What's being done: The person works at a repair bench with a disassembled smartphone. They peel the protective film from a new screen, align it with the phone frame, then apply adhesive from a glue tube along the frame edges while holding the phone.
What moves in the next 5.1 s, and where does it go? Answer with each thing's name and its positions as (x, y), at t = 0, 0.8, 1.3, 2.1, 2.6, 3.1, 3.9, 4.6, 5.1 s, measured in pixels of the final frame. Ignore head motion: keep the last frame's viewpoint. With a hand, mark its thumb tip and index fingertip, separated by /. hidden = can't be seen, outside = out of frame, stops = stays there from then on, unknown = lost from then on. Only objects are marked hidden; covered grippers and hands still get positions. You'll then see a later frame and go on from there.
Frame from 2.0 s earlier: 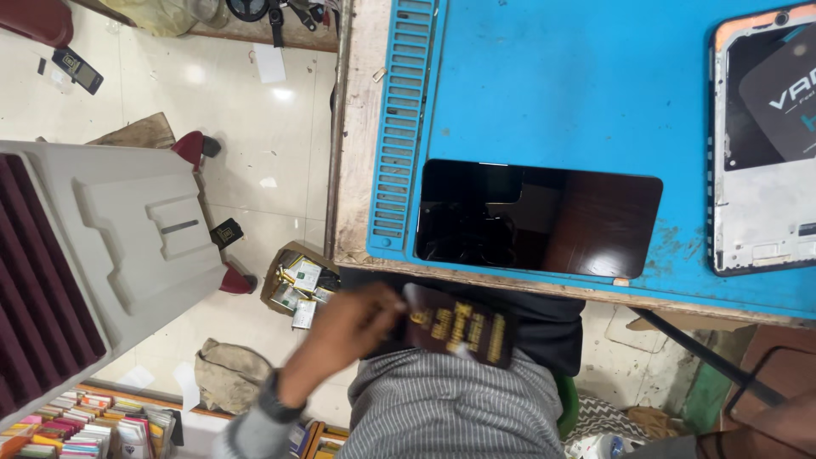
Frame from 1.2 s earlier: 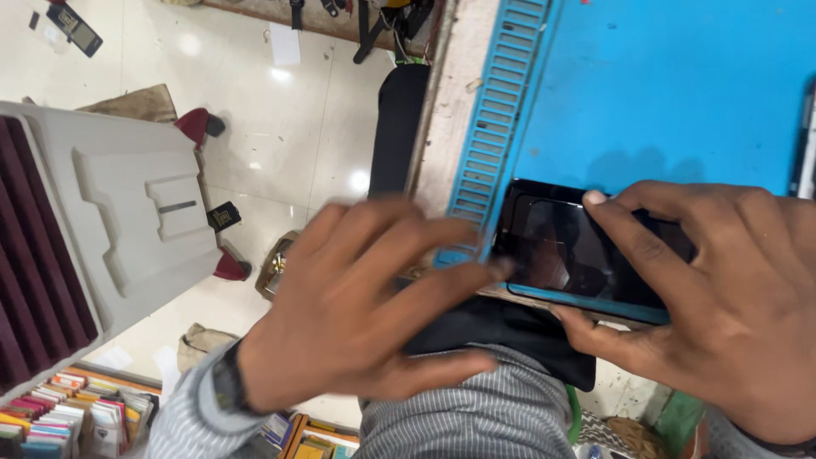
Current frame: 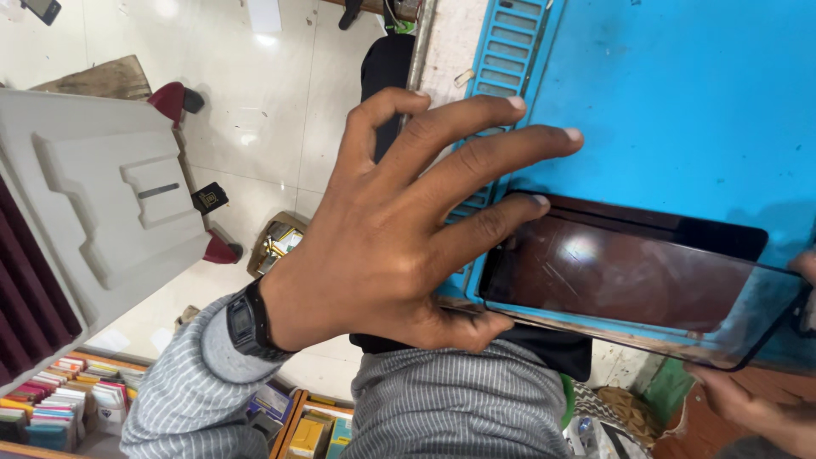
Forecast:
clear glass screen protector with black border: (637, 288) (634, 274) (621, 267) (620, 267) (626, 266) (631, 262) (643, 265) (634, 262) (636, 261)
left hand: (509, 320)/(510, 213) (505, 325)/(524, 205) (491, 318)/(511, 196) (477, 318)/(501, 198) (482, 322)/(505, 199) (492, 334)/(512, 199) unknown
right hand: (725, 309)/(772, 259) (673, 312)/(675, 255) (669, 309)/(675, 252) (679, 316)/(693, 252) (683, 317)/(700, 250) (686, 319)/(705, 248) (686, 324)/(711, 245) (698, 332)/(726, 244) (704, 340)/(738, 244)

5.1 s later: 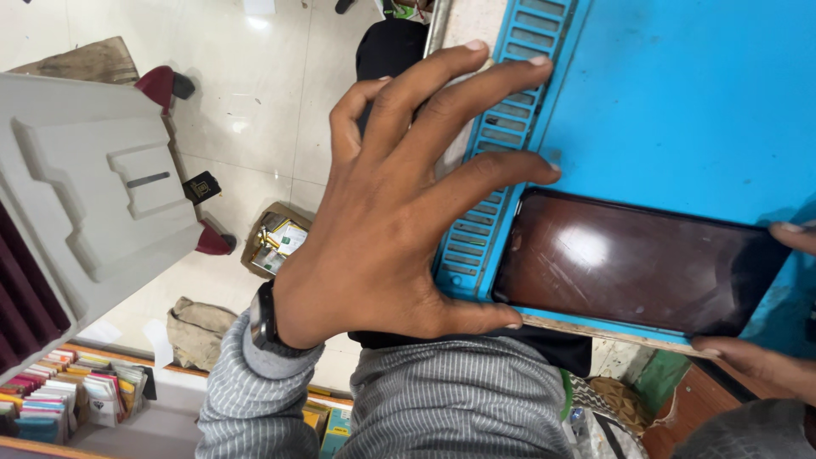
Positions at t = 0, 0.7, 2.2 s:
clear glass screen protector with black border: (640, 264) (661, 277) (639, 277)
left hand: (525, 331)/(539, 184) (560, 330)/(557, 198) (505, 340)/(531, 217)
right hand: (699, 340)/(735, 245) (726, 367)/(794, 244) (697, 346)/(745, 246)

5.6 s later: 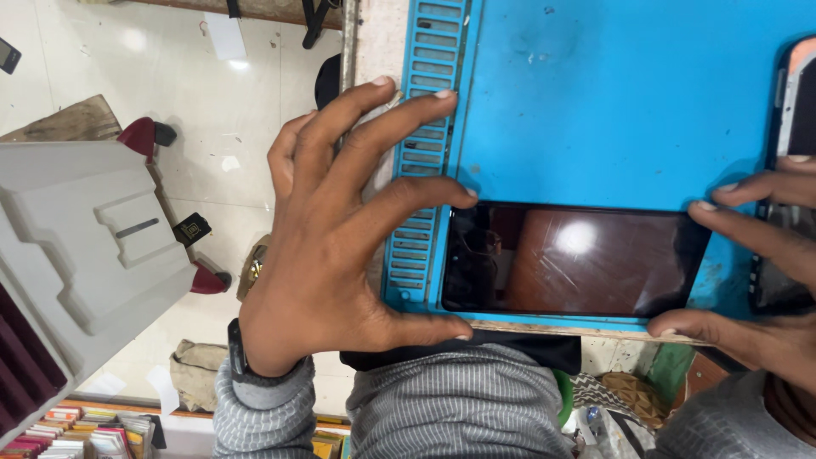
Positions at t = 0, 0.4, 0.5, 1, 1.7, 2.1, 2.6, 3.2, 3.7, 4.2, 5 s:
left hand: (480, 339)/(454, 211) (497, 326)/(464, 190) (502, 326)/(465, 191) (513, 319)/(475, 185) (519, 325)/(477, 187) (502, 331)/(475, 195) (481, 350)/(462, 205) (470, 375)/(457, 194) (472, 364)/(459, 198) (472, 371)/(464, 205) (468, 359)/(471, 216)
right hand: (679, 336)/(709, 218) (802, 355)/outside outside outside outside outside (798, 276)/(791, 268) (789, 265)/(771, 261) (798, 264)/(771, 263) (812, 263)/(791, 249) outside/(809, 252)

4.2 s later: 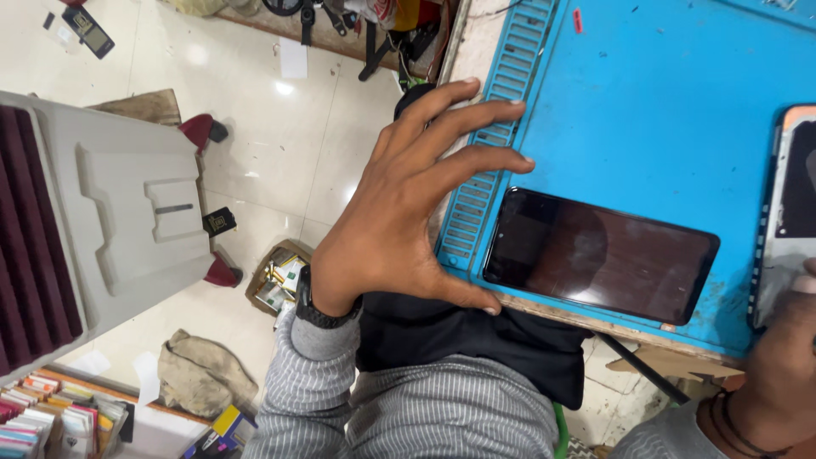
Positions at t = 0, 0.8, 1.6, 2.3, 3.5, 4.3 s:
left hand: (504, 318)/(523, 171) (499, 313)/(527, 180) (507, 316)/(532, 181) (509, 318)/(536, 184) (508, 315)/(535, 181) (506, 316)/(539, 188)
right hand: (804, 311)/(786, 299) (808, 304)/(798, 288) (815, 296)/(811, 286) (805, 290)/(805, 288) (740, 279)/(793, 276) (683, 296)/(766, 276)

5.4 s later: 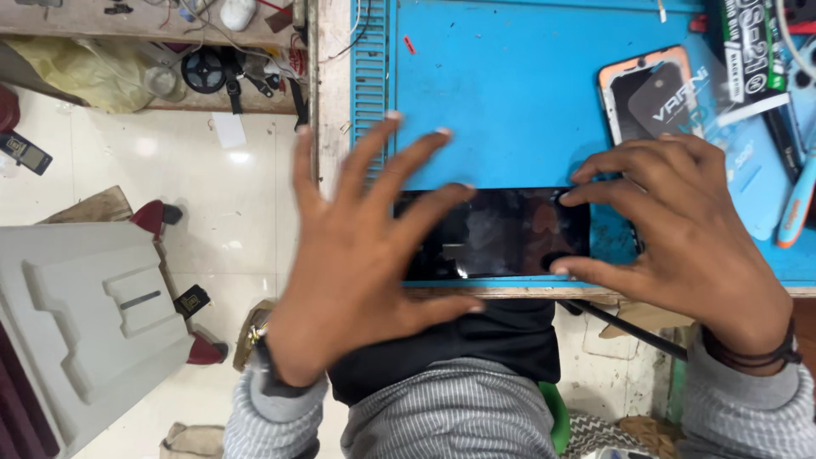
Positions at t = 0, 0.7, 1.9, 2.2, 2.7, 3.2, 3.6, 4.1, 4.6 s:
left hand: (472, 309)/(460, 198) (509, 300)/(511, 193) (515, 298)/(506, 199) (514, 300)/(507, 197) (518, 290)/(509, 195) (518, 286)/(505, 195) (519, 286)/(507, 192) stops
right hand: (567, 271)/(586, 205) (578, 280)/(596, 188) (586, 255)/(603, 197) (568, 285)/(581, 188) (574, 285)/(567, 186) (571, 288)/(567, 184) (571, 284)/(567, 184) stops

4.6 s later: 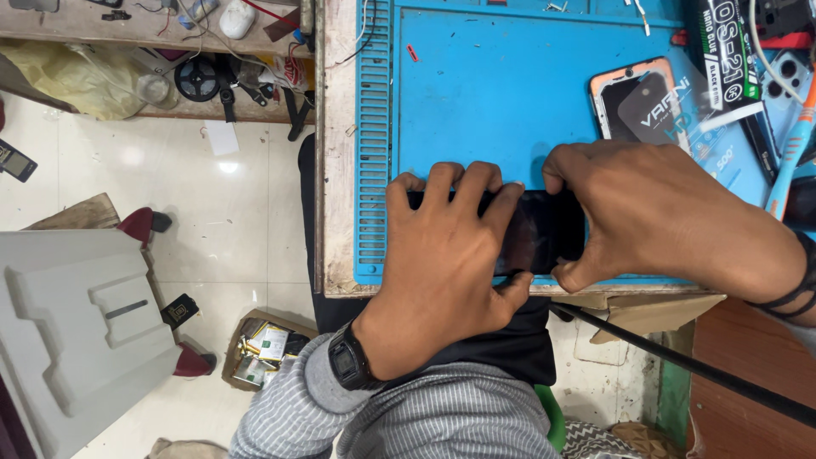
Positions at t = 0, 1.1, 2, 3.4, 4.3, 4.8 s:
right hand: (570, 277)/(564, 184) (583, 278)/(596, 188) (574, 267)/(606, 199) (590, 192)/(593, 200) (588, 208)/(597, 205) (586, 204)/(599, 208)

